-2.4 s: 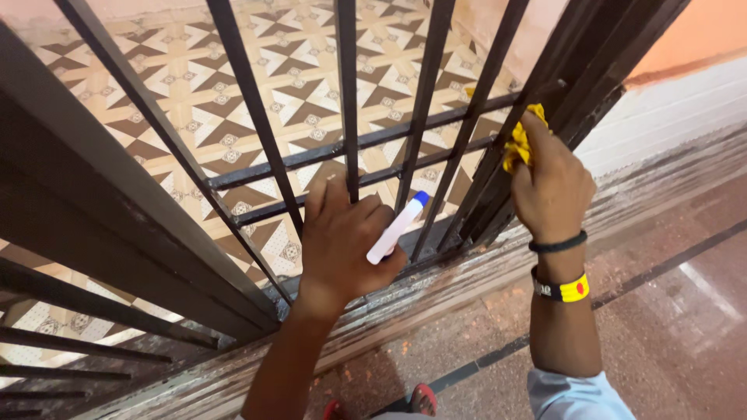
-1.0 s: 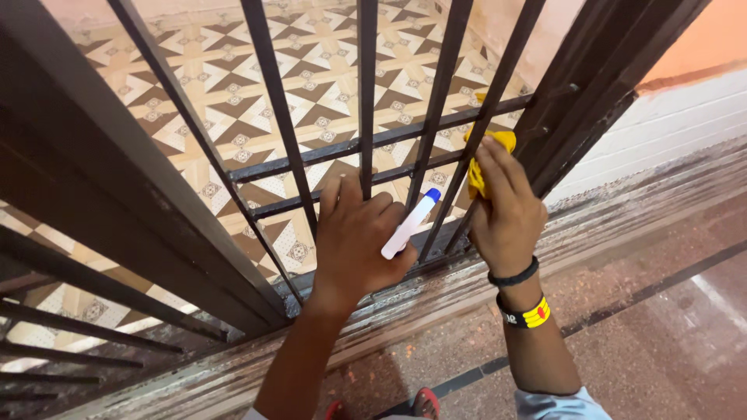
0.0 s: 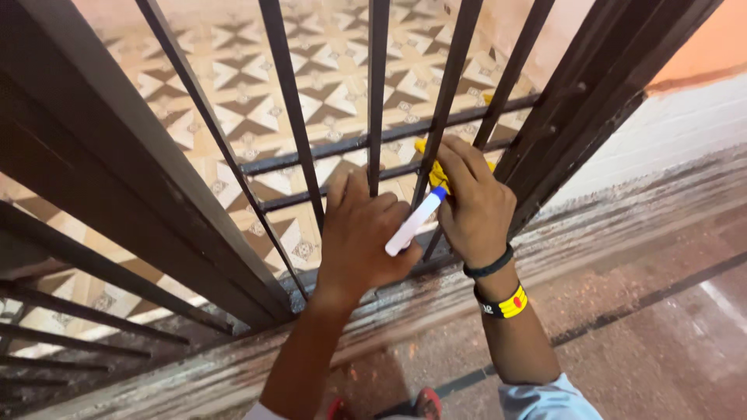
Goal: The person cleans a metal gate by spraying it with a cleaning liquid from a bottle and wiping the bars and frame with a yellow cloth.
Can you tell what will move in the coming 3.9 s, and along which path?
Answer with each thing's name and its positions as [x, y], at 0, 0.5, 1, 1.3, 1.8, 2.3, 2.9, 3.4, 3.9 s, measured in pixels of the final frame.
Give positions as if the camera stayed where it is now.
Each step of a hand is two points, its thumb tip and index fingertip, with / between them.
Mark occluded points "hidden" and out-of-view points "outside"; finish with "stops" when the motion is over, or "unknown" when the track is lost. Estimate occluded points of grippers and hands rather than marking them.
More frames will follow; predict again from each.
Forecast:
yellow cloth: [441, 167] [435, 168] [484, 175] [475, 182] [472, 117] [469, 128] [467, 129] [512, 140] [503, 116]
right hand: [448, 186]/[438, 145] [442, 189]/[436, 150] [482, 186]/[494, 152] [478, 197]/[481, 162] [474, 165]/[460, 109] [470, 164]/[456, 115] [466, 172]/[456, 112] [509, 168]/[513, 128] [506, 147]/[507, 107]

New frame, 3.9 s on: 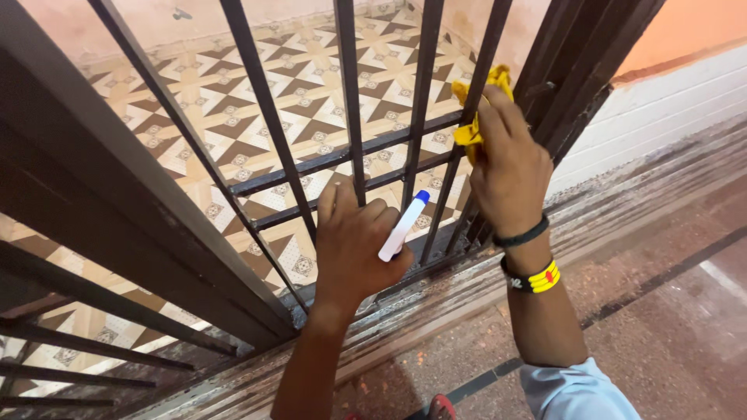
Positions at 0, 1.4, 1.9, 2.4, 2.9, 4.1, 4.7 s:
yellow cloth: [479, 107] [535, 106] [535, 109] [525, 115] [525, 107] [405, 278] [358, 211]
spray bottle with white and blue nozzle: [402, 232] [400, 235] [402, 236] [400, 236] [401, 233] [383, 343] [350, 380]
left hand: [400, 244]/[387, 232] [400, 247]/[386, 232] [398, 247]/[386, 237] [398, 246]/[387, 234] [397, 245]/[384, 232] [400, 343]/[413, 322] [369, 384]/[378, 357]
right hand: [485, 137]/[482, 98] [541, 144]/[528, 86] [546, 135]/[538, 86] [539, 142]/[525, 89] [537, 138]/[523, 84] [427, 268]/[401, 253] [368, 242]/[352, 199]

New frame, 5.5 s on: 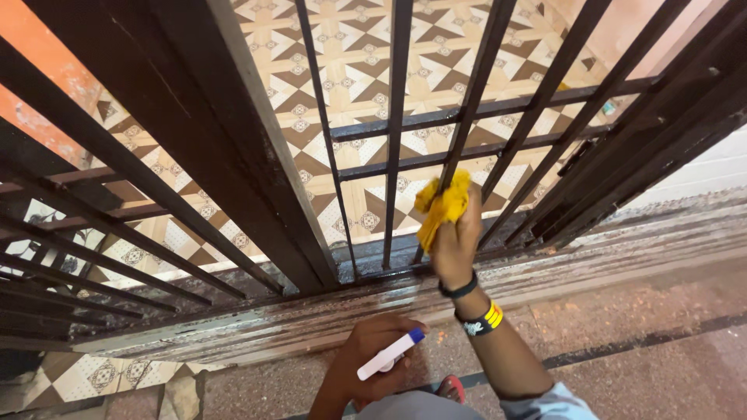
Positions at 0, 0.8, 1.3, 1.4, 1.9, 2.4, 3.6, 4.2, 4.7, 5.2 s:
yellow cloth: [442, 208] [443, 194] [436, 209] [435, 201] [430, 225] [456, 265] [432, 206] [446, 201] [427, 235] [419, 248]
spray bottle with white and blue nozzle: [389, 355] [398, 363] [387, 353] [388, 345] [389, 309] [394, 275] [418, 312] [413, 295] [406, 303] [406, 310]
left hand: [404, 365]/[416, 345] [415, 369]/[421, 354] [411, 357]/[411, 334] [407, 344]/[404, 317] [411, 300]/[409, 271] [399, 257]/[377, 224] [445, 327]/[438, 283] [445, 309]/[433, 258] [437, 311]/[426, 277] [433, 321]/[425, 269]
right hand: [447, 216]/[451, 185] [455, 190]/[438, 177] [452, 202]/[428, 192] [453, 191]/[431, 183] [443, 213]/[422, 209] [471, 266]/[454, 252] [451, 193]/[431, 189] [465, 192]/[442, 184] [446, 217]/[421, 215] [428, 243]/[416, 237]

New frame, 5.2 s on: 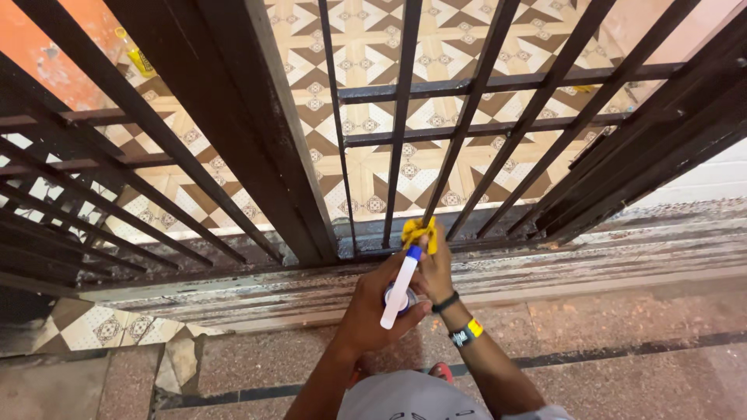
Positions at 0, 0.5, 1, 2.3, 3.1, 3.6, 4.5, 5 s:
yellow cloth: [419, 234] [482, 165] [486, 176] [501, 217] [552, 162] [536, 216] [559, 190] [576, 216]
spray bottle with white and blue nozzle: [400, 294] [409, 301] [410, 305] [415, 302] [421, 303] [409, 306] [419, 308] [419, 307]
left hand: [427, 307]/[423, 256] [437, 317]/[433, 262] [435, 320]/[432, 262] [439, 320]/[437, 264] [449, 320]/[446, 277] [435, 314]/[434, 264] [446, 324]/[439, 303] [446, 324]/[448, 279]
right hand: [429, 230]/[417, 224] [490, 164]/[481, 153] [504, 177]/[484, 163] [518, 205]/[506, 203] [572, 161]/[544, 152] [543, 206]/[532, 198] [585, 185]/[560, 174] [572, 213]/[584, 193]

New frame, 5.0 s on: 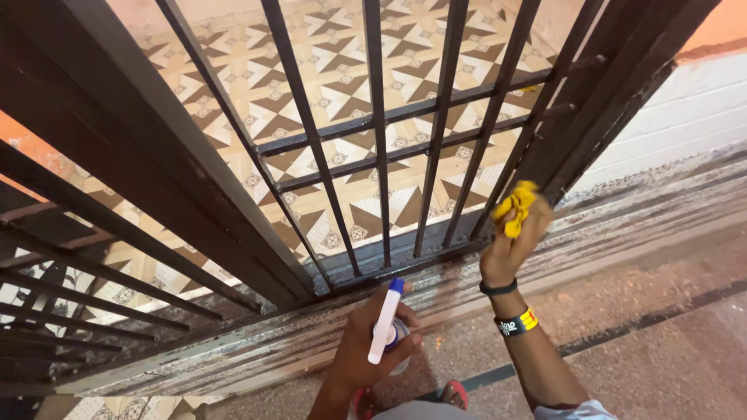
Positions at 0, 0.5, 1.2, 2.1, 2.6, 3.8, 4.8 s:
yellow cloth: [516, 208] [507, 133] [514, 134] [475, 108] [471, 107] [455, 95] [452, 136]
left hand: [417, 340]/[411, 294] [421, 343]/[411, 291] [428, 341]/[419, 289] [423, 342]/[413, 321] [416, 341]/[407, 307] [418, 337]/[409, 289] [422, 341]/[412, 315]
right hand: [510, 206]/[518, 185] [504, 157]/[503, 131] [503, 166]/[518, 124] [438, 179]/[455, 106] [478, 147]/[482, 110] [469, 127]/[463, 90] [452, 185]/[446, 154]

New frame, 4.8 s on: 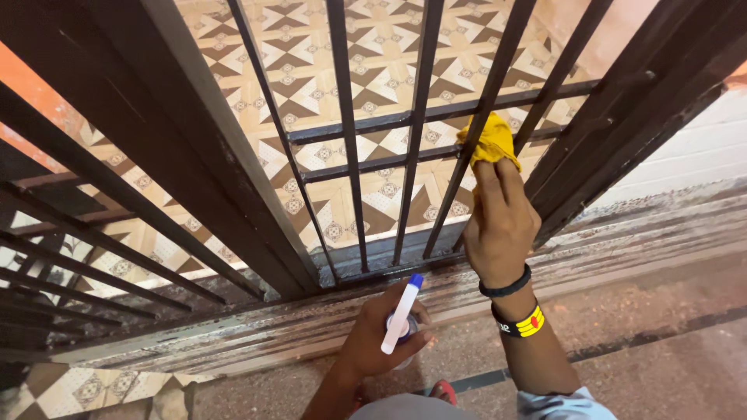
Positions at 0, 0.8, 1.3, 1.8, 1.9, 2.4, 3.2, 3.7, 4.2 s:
yellow cloth: [490, 141] [485, 136] [559, 160] [542, 147] [545, 134] [568, 180] [587, 141] [590, 130] [602, 138]
spray bottle with white and blue nozzle: [402, 321] [404, 325] [402, 327] [400, 326] [401, 324] [398, 322] [405, 324] [407, 324] [416, 317]
left hand: [429, 341]/[421, 314] [432, 342]/[428, 309] [427, 340]/[422, 290] [429, 341]/[423, 306] [426, 340]/[421, 295] [423, 336]/[416, 316] [433, 336]/[427, 312] [432, 337]/[428, 291] [443, 333]/[437, 308]
right hand: [481, 190]/[482, 159] [472, 176]/[479, 137] [529, 177]/[531, 162] [515, 175]/[530, 140] [521, 172]/[535, 133] [598, 203]/[586, 167] [577, 159]/[593, 110] [584, 142]/[598, 120] [606, 154]/[623, 131]

